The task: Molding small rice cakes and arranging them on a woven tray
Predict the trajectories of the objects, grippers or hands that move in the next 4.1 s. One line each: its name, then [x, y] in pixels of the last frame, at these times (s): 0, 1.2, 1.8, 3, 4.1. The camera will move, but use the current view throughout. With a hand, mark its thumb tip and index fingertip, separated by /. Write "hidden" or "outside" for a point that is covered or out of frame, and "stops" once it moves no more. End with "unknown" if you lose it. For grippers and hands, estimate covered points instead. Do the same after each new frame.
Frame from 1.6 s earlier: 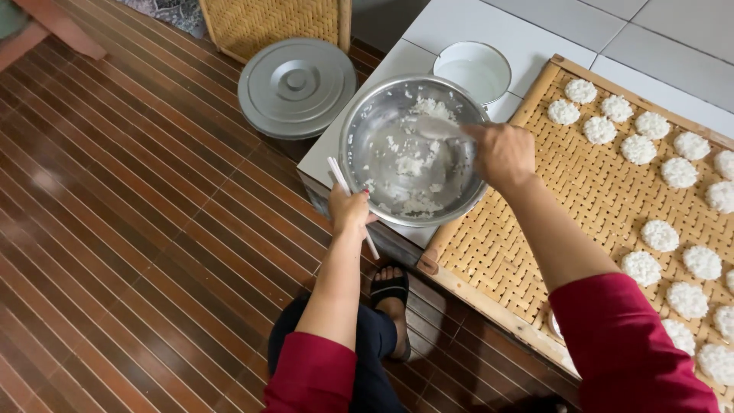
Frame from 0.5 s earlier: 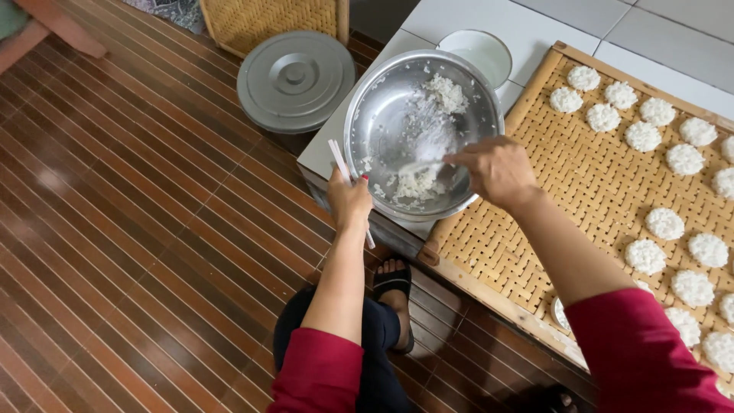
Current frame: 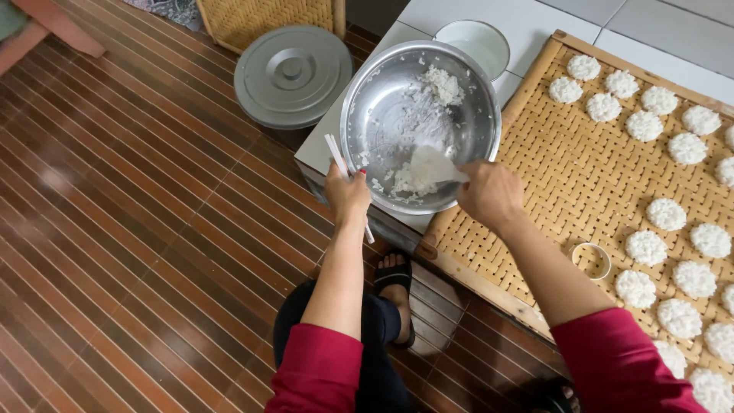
stainless steel bowl: [420, 127] [416, 127] [415, 131] [406, 134] [421, 143]
white rice paddle: [440, 168] [410, 180] [408, 176] [427, 160] [634, 265]
white chopstick: [349, 189] [347, 190] [350, 194] [349, 199] [534, 217]
white chopstick: [352, 188] [351, 189] [354, 193] [352, 198] [540, 218]
left hand: [359, 173]/[352, 165] [357, 170]/[349, 162] [358, 169]/[352, 166] [343, 173]/[341, 173] [550, 191]/[558, 210]
right hand: [468, 186]/[461, 171] [446, 197]/[430, 183] [443, 194]/[434, 176] [463, 181]/[451, 164] [661, 306]/[652, 284]

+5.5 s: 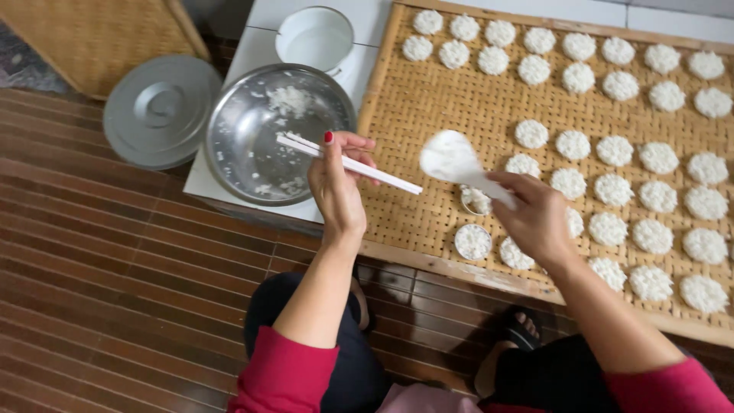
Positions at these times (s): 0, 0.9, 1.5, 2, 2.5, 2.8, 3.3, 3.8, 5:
white rice paddle: [464, 168] [305, 172] stops
white chopstick: [349, 165] [324, 167] [413, 176] [438, 190] [442, 190] [441, 191] [444, 193] [450, 195] [456, 199]
white chopstick: [352, 162] [329, 163] [540, 146] [556, 183] [539, 194] [539, 184] [537, 186] [546, 199] [559, 205]
left hand: [325, 135]/[363, 143] [306, 138]/[341, 144] [413, 162]/[432, 171] [443, 179]/[449, 186] [446, 179]/[451, 188] [447, 179]/[451, 187] [449, 183]/[456, 192] [462, 184]/[462, 197] [471, 189]/[469, 199]
right hand: [491, 208]/[484, 178] [376, 142]/[370, 169] [573, 170]/[576, 164] [587, 176]/[576, 180] [566, 187]/[556, 191] [568, 177]/[555, 180] [565, 176]/[552, 185] [578, 190]/[565, 197] [595, 192]/[585, 204]

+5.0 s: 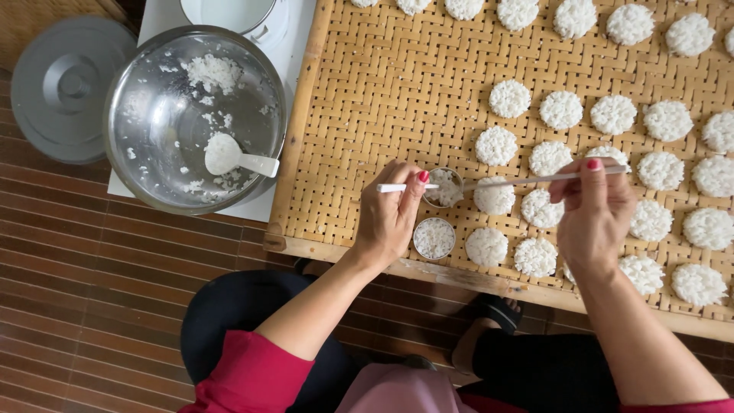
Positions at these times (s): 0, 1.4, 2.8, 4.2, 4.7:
white chopstick: [407, 187] [422, 192] [392, 172] [396, 174] [398, 176]
white chopstick: [541, 179] [524, 178] [493, 183] [521, 174] [523, 175]
left hand: [423, 175]/[426, 183] [439, 183]/[439, 187] [405, 158]/[412, 164] [409, 161]/[416, 170] [410, 162]/[417, 170]
right hand: [588, 162]/[573, 178] [563, 165]/[547, 176] [525, 170]/[510, 179] [554, 163]/[543, 172] [566, 161]/[551, 173]

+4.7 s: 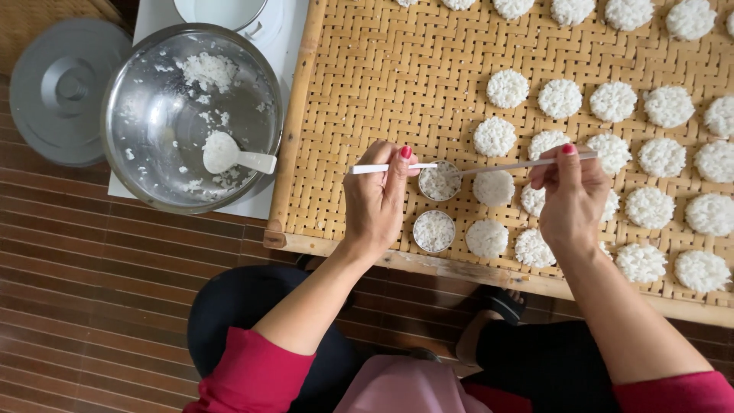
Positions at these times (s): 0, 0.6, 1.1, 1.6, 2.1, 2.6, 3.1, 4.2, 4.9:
white chopstick: [522, 164] [528, 164] [537, 167] [532, 172] [521, 177] [528, 173] [524, 166] [516, 161] [532, 160]
right hand: [565, 149]/[550, 161] [566, 148]/[551, 164] [581, 149]/[569, 164] [573, 152]/[559, 168] [556, 158]/[542, 172] [568, 152]/[554, 171] [566, 149]/[552, 162] [563, 141]/[542, 153] [574, 139]/[558, 155]

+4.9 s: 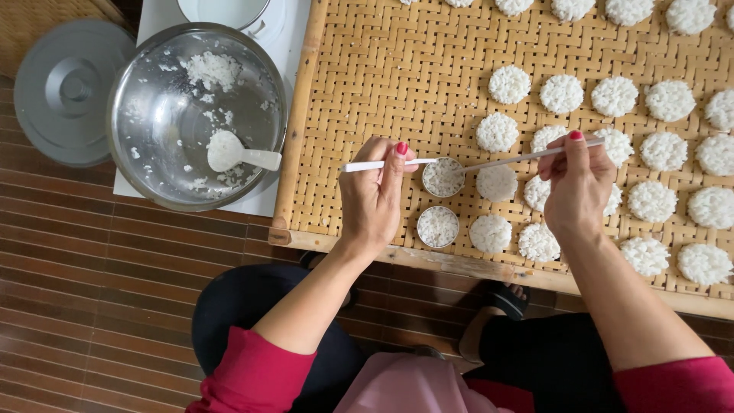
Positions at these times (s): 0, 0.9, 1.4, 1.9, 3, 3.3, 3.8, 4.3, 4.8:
white chopstick: [531, 156] [541, 159] [538, 162] [535, 161] [527, 160] [521, 155] [515, 151] [519, 148] [540, 144]
right hand: [573, 135]/[557, 150] [587, 133]/[576, 150] [581, 136]/[572, 152] [575, 135]/[564, 151] [563, 133]/[552, 150] [553, 134]/[542, 150] [552, 128]/[532, 141] [552, 128]/[541, 141] [584, 126]/[566, 141]

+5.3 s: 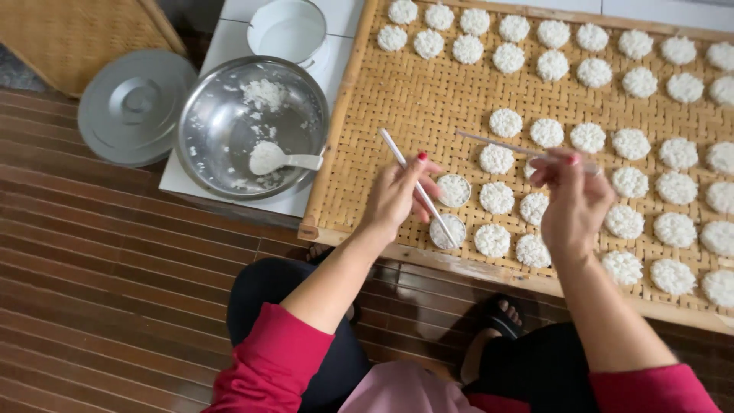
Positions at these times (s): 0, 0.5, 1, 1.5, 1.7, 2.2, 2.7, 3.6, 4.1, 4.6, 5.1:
white chopstick: [417, 186] [375, 195] [339, 186] [346, 186] [346, 186] [346, 186] [347, 184] [349, 184] [348, 186] [349, 182] [350, 176]
white chopstick: [528, 150] [390, 179] [350, 168] [357, 170] [358, 170] [359, 169] [361, 168] [362, 169] [362, 172] [363, 165] [364, 158]
small ring mold: [447, 232] [447, 232] [470, 224] [469, 224] [468, 224] [471, 223] [471, 221] [469, 220] [469, 221] [489, 145] [480, 148]
left hand: [425, 158]/[442, 170] [376, 148]/[392, 162] [335, 144]/[353, 159] [343, 145]/[359, 160] [344, 146]/[360, 160] [345, 145]/[361, 161] [346, 144]/[363, 160] [349, 145]/[365, 159] [349, 146]/[363, 161] [349, 141]/[362, 156] [349, 133]/[364, 147]
right hand: [564, 156]/[550, 156] [443, 207]/[444, 185] [454, 241]/[480, 212] [451, 236]/[481, 208] [451, 237]/[481, 207] [462, 243]/[479, 206] [463, 240]/[479, 213] [452, 240]/[480, 210] [454, 232]/[484, 204] [475, 158]/[507, 123] [462, 159]/[487, 133]

